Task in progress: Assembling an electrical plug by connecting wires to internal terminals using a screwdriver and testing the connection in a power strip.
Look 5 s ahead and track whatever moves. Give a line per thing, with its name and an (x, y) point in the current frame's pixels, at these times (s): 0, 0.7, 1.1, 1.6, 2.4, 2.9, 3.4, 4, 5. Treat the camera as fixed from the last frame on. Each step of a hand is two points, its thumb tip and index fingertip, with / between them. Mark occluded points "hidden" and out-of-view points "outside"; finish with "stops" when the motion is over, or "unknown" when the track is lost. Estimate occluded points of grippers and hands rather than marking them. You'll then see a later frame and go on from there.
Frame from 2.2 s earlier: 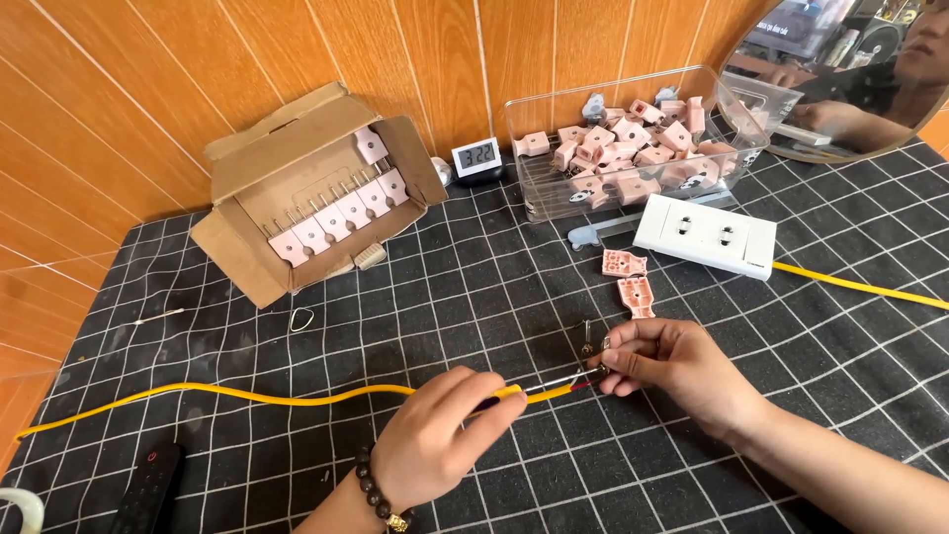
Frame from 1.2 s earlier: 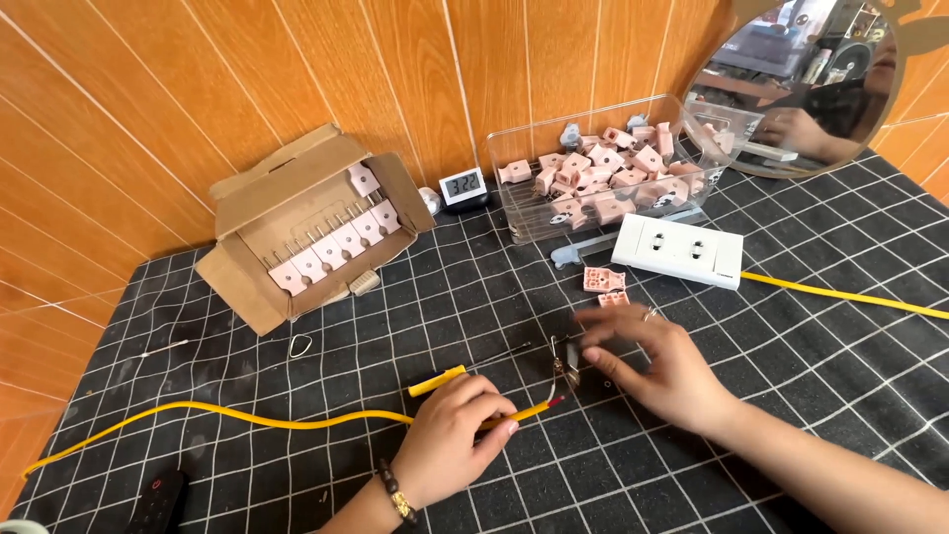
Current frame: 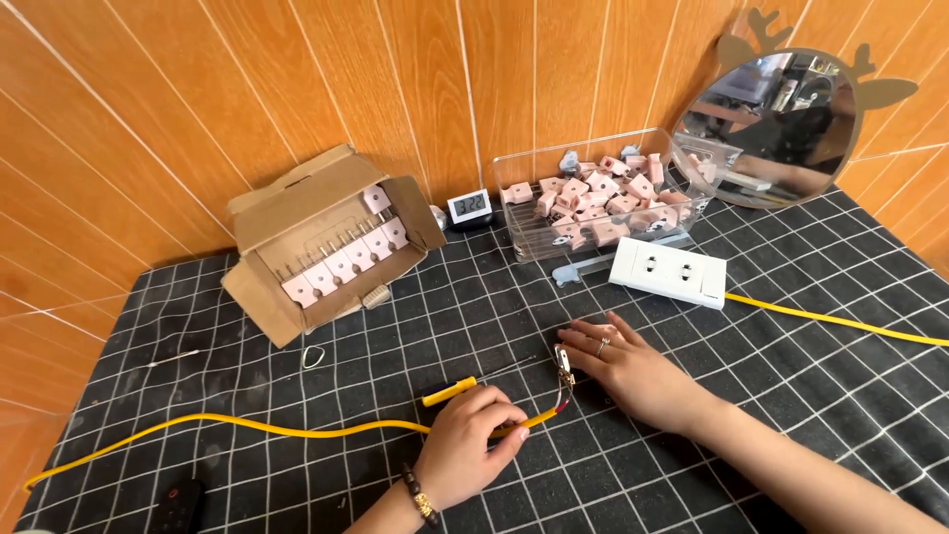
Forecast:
yellow cable with plug pins: (308, 433) (311, 457) (318, 438) (323, 449) (324, 459) (317, 474) (323, 459) (321, 469) (326, 470)
pink plug base half: hidden (575, 324) (584, 340) (578, 351) (573, 360) (574, 364) (568, 382) (554, 423) (549, 424)
left hand: (525, 429)/(525, 425) (527, 399)/(536, 376) (529, 411)/(538, 392) (528, 427)/(558, 402) (521, 415)/(551, 394) (525, 422)/(552, 398) (542, 418)/(541, 408) (530, 399)/(542, 397) (533, 404)/(532, 371)
right hand: (592, 373)/(558, 349) (568, 328)/(550, 329) (577, 347)/(562, 342) (570, 359)/(550, 330) (568, 379)/(548, 337) (579, 355)/(552, 335) (565, 378)/(541, 365) (549, 397)/(527, 421) (534, 420)/(532, 440)

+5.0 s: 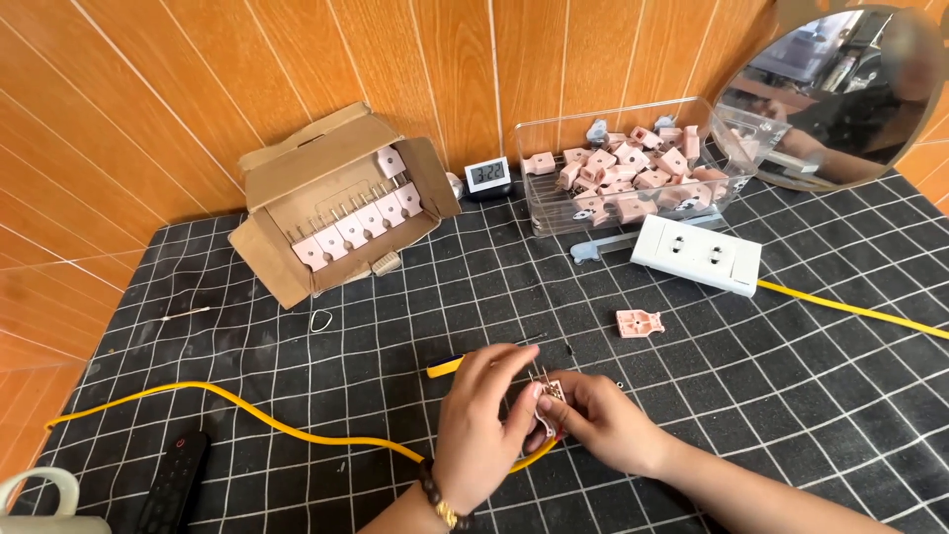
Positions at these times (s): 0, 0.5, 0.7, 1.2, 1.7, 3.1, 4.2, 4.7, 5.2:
yellow cable with plug pins: (317, 439) (322, 447) (321, 447) (312, 445) (309, 437) (309, 427) (303, 438) stops
pink plug base half: (550, 405) (550, 419) (548, 416) (553, 394) (552, 396) (558, 395) (520, 417) (520, 417) (528, 421)
pink plug cover half: (639, 323) (657, 320) (619, 338) (511, 387) (511, 370) (554, 389) (521, 412) (521, 413) (529, 420)
small dark screw: (569, 350) (569, 350) (569, 350) (569, 350) (569, 350) (569, 350) (569, 350) (565, 348) (531, 401)
left hand: (534, 384)/(535, 349) (644, 319)/(641, 311) (637, 310)/(635, 317) (504, 399)/(507, 380) (517, 398)/(515, 361) (558, 429)/(561, 393) (516, 383)/(508, 431) (519, 380)/(506, 437) (528, 384)/(503, 433)
right hand: (535, 399)/(532, 420) (538, 407)/(528, 431) (537, 408)/(525, 426) (545, 390)/(531, 398) (545, 395)/(526, 402) (542, 406)/(534, 396) (600, 374)/(592, 355) (574, 360)/(562, 349) (540, 407)/(528, 398)

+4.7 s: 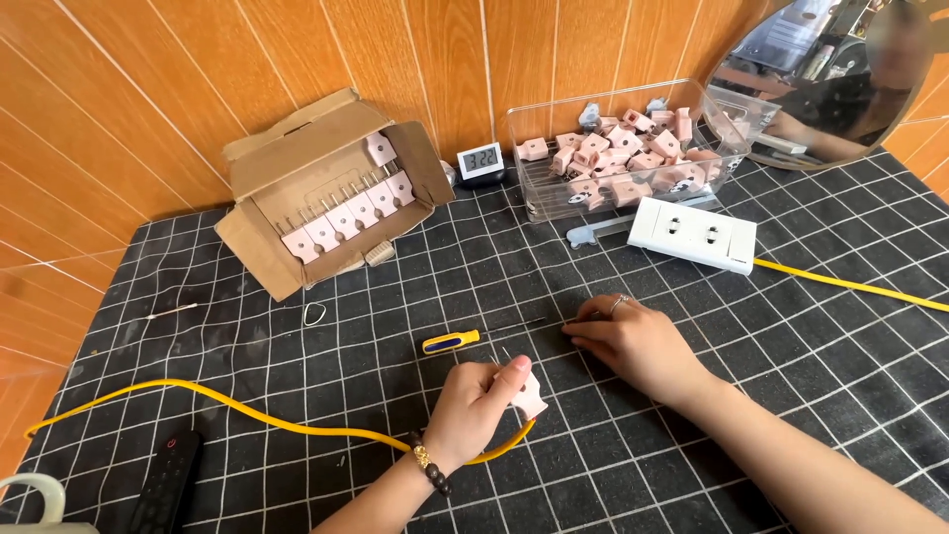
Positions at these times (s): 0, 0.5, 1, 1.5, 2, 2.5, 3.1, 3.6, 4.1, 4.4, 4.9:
pink plug base half: (526, 399) (534, 403) (534, 405) (536, 405) (538, 408) (532, 402) (536, 405) (543, 421) (551, 423) (541, 400) (532, 385)
pink plug cover half: (528, 395) (535, 402) (536, 403) (537, 403) (539, 405) (535, 397) (539, 403) (548, 420) (543, 426) (535, 402) (529, 388)
small dark screw: (568, 331) (538, 381) hidden hidden hidden hidden hidden hidden hidden hidden hidden
left hand: (524, 362)/(512, 419) (533, 366)/(509, 416) (531, 364)/(509, 415) (531, 364)/(513, 415) (536, 373)/(514, 422) (531, 367)/(512, 419) (536, 372)/(526, 420) (548, 390)/(505, 429) (543, 396)/(519, 436) (537, 384)/(507, 422) (545, 389)/(511, 417)
right hand: (578, 343)/(564, 332) (547, 388)/(534, 380) (544, 388)/(534, 385) (542, 391)/(528, 386) (546, 405)/(538, 372) (628, 369)/(632, 375) (614, 363)/(626, 375) (561, 375)/(558, 380) (549, 406)/(532, 416) (539, 431)/(526, 407) (537, 422)/(530, 401)

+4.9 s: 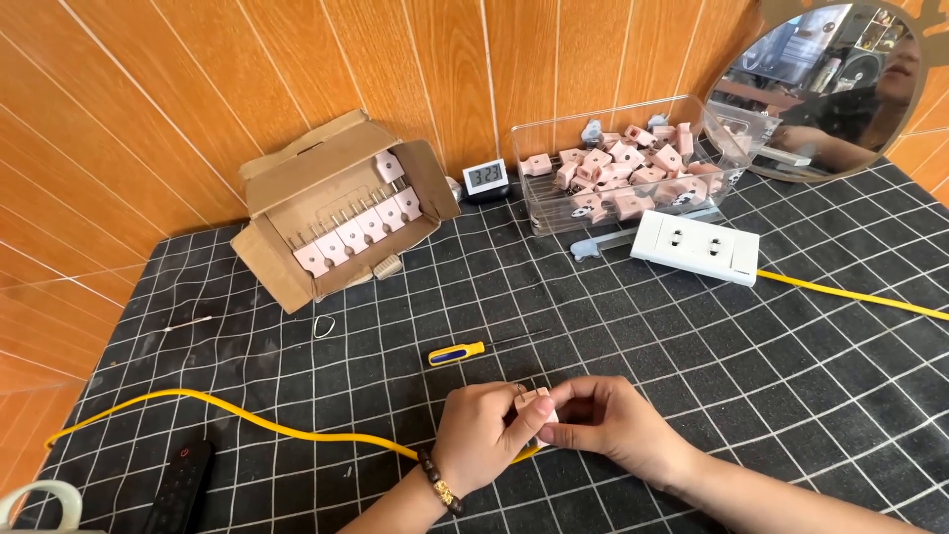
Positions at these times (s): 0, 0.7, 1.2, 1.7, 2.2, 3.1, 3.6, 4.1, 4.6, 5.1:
yellow and blue screwdriver: (474, 349) (473, 348) (496, 355) (507, 375) (513, 373) (510, 381) (522, 392) (516, 385) (518, 383) (512, 379)
yellow cable with plug pins: (305, 435) (312, 426) (320, 396) stops
pink plug base half: (534, 399) (562, 366) (583, 320) (583, 323) (582, 329) (575, 336) stops
pink plug cover half: (531, 402) (562, 372) (581, 325) (581, 329) (573, 333) (566, 341) stops
left hand: (547, 402)/(514, 431) (474, 356)/(470, 342) (496, 375)/(491, 351) (506, 389)/(497, 368) (512, 388)/(509, 367) (514, 395)/(501, 368) (531, 412)/(526, 415) (530, 410)/(512, 368) (519, 404)/(513, 379) (512, 395)/(507, 377)
right hand: (540, 436)/(532, 415) (557, 395)/(553, 379) (577, 342)/(575, 334) (576, 345)/(574, 337) (571, 353)/(573, 341) (566, 359)/(569, 349) stops

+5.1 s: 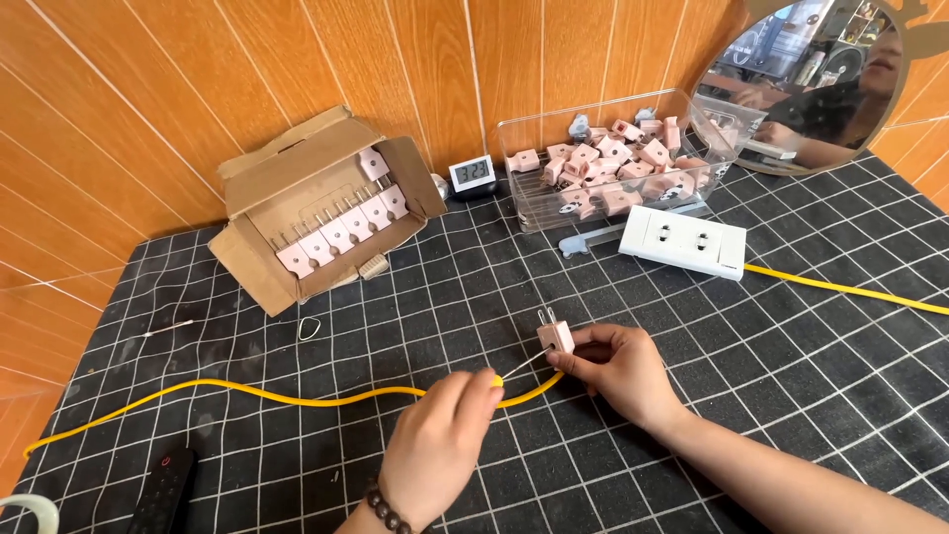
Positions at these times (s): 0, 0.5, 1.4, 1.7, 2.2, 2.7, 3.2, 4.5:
yellow and blue screwdriver: (497, 381) (467, 354) (441, 360) stops
yellow cable with plug pins: (301, 402) (303, 400) (285, 435) (274, 459) (271, 477) (272, 478) (271, 473) (274, 454)
pink plug base half: (560, 337) (566, 331) (554, 422) (533, 409) (517, 405) (500, 411) (513, 409) (524, 402)
pink plug cover half: (552, 341) (558, 336) (548, 420) (527, 404) (511, 400) (495, 411) (507, 407) (518, 404)
white power strip: (682, 240) (682, 240) (682, 240) (682, 240) (613, 290) (542, 414) (545, 414) (552, 404)
left hand: (498, 397)/(493, 378) (458, 366)/(469, 340) (548, 440)/(551, 385) (532, 432)/(534, 400) (523, 424)/(514, 391) (534, 417)/(508, 397) (536, 424)/(519, 395) (543, 454)/(518, 348)
right hand: (551, 359)/(553, 350) (558, 354)/(557, 341) (558, 401)/(537, 405) (622, 283)/(654, 236) (639, 338)/(633, 266) (580, 473)/(547, 383) (566, 474)/(546, 385) (562, 365)/(538, 344)

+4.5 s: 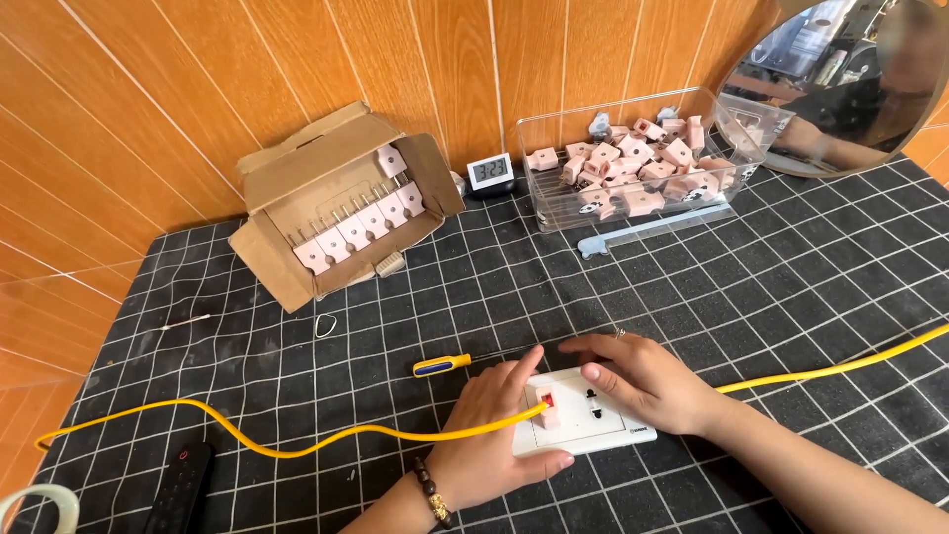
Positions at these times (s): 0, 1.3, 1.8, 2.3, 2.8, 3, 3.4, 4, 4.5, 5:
left hand: (567, 461)/(542, 351) (570, 458)/(548, 359) (569, 460)/(545, 354) (570, 460)/(540, 350) (571, 461)/(537, 349) (568, 460)/(547, 368) (569, 459)/(545, 358) (567, 459)/(551, 375) stops
right hand: (589, 370)/(562, 348) (585, 376)/(555, 349) (585, 374)/(554, 332) (587, 374)/(556, 335) (584, 376)/(556, 367) (585, 375)/(554, 334) (585, 376)/(554, 344) (585, 374)/(556, 321) (585, 374)/(553, 328) (586, 375)/(554, 333)

